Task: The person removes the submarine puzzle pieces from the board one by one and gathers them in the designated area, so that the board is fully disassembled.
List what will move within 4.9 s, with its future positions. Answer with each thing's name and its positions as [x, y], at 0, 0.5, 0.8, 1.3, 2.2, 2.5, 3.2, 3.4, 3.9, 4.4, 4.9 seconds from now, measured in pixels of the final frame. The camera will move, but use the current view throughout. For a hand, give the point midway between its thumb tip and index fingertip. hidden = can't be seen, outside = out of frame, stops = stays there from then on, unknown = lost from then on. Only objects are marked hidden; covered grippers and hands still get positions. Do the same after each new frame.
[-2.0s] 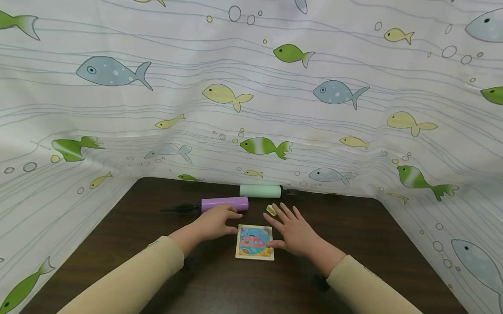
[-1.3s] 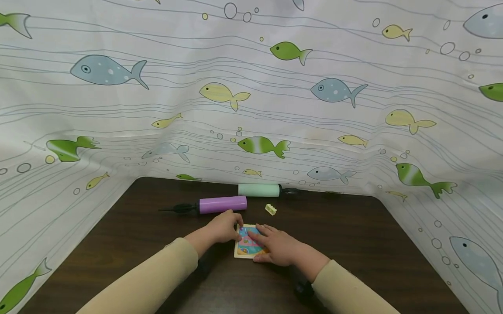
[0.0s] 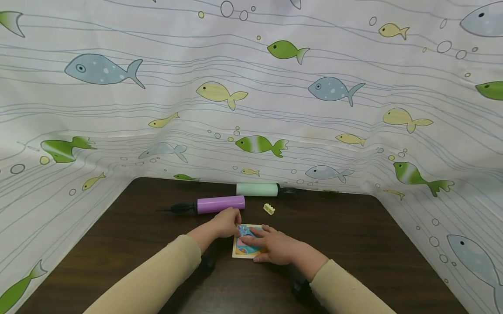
blue and pink corner puzzle piece: [243, 229] [233, 225] [198, 227] [167, 236] stops
blue edge puzzle piece with two tabs: [250, 230] [250, 230] [250, 230] [250, 230] [250, 230] [250, 230] [252, 231] [253, 231] [253, 231] [250, 227] [210, 225]
left hand: [235, 231] [225, 222] [190, 224] [158, 232] [224, 229] [238, 234] [242, 235] [241, 235] [242, 233] [238, 229] [197, 227]

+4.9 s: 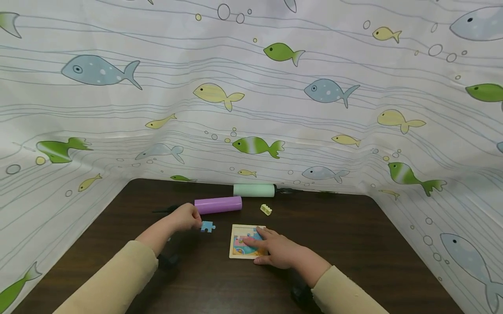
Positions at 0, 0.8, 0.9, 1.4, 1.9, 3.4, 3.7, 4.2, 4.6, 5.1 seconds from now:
blue edge puzzle piece with two tabs: [207, 226] [188, 237] stops
light blue corner puzzle piece: hidden hidden hidden hidden [259, 235] [260, 234] [260, 234] [259, 235] [258, 234] [247, 228]
left hand: [194, 228] [175, 236] [178, 234] [227, 232] [251, 239] [252, 238] [252, 238] [251, 238] [251, 238] [239, 231]

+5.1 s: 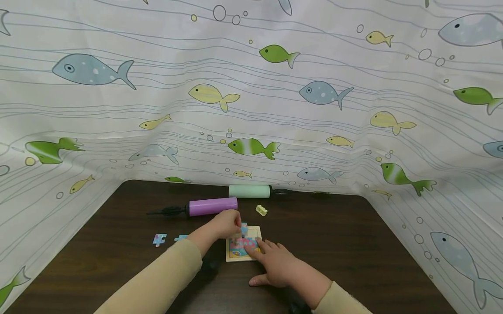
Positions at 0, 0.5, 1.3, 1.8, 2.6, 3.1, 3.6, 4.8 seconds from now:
light blue corner puzzle piece: [243, 229] [212, 233] hidden hidden hidden hidden hidden [207, 237]
pink edge puzzle piece: [234, 242] [234, 242] [234, 242] [235, 242] [235, 241] [235, 241] [236, 239] [151, 261]
left hand: [235, 232] [203, 237] [227, 242] [228, 243] [228, 243] [228, 239] [228, 236] [140, 257]
right hand: [242, 267] [241, 268] [241, 269] [239, 269] [231, 271] [231, 271] unknown

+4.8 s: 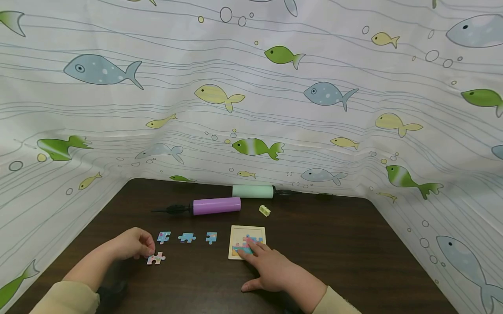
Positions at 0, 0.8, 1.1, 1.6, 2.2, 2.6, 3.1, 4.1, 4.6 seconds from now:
pink and blue center puzzle piece: [248, 240] [248, 240] [248, 240] [248, 240] [248, 241] [249, 241] [249, 242] [196, 243] [185, 259]
left hand: [145, 254] [208, 237] [233, 241] [242, 245] [241, 244] [242, 244] [241, 240] [189, 238] [175, 252]

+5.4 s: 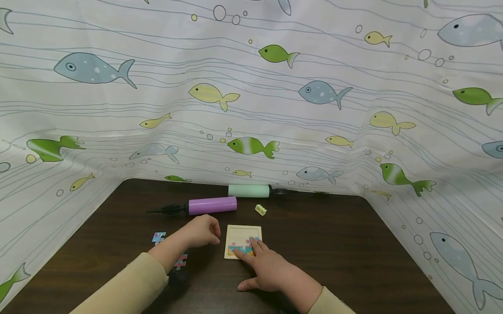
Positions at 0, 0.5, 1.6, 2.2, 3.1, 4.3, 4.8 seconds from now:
blue, pink and yellow edge puzzle piece: [253, 240] [253, 240] [253, 242] [253, 241] [226, 233] [205, 261] [205, 261]
left hand: [213, 243] [241, 247] [245, 247] [243, 244] [216, 233] [218, 251] [226, 254]

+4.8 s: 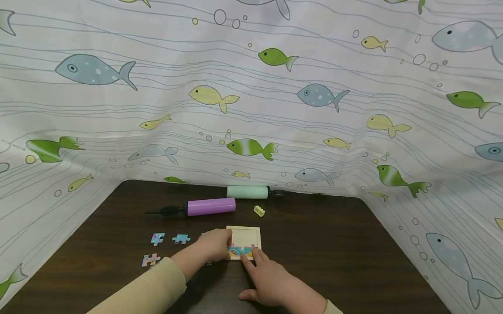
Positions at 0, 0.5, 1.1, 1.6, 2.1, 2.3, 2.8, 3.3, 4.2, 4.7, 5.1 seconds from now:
orange and blue corner puzzle piece: [233, 251] [234, 251] [234, 248] [204, 251] [153, 278] [141, 286] stops
turquoise and yellow edge puzzle piece: [243, 250] [243, 250] [243, 250] [243, 250] [243, 250] [243, 250] [243, 250] [243, 250] [242, 250] [229, 249] [196, 264]
left hand: [225, 255] [226, 254] [225, 247] [196, 248] [143, 273] [131, 281] [138, 271] [203, 252] [231, 254] [216, 252] [183, 266]

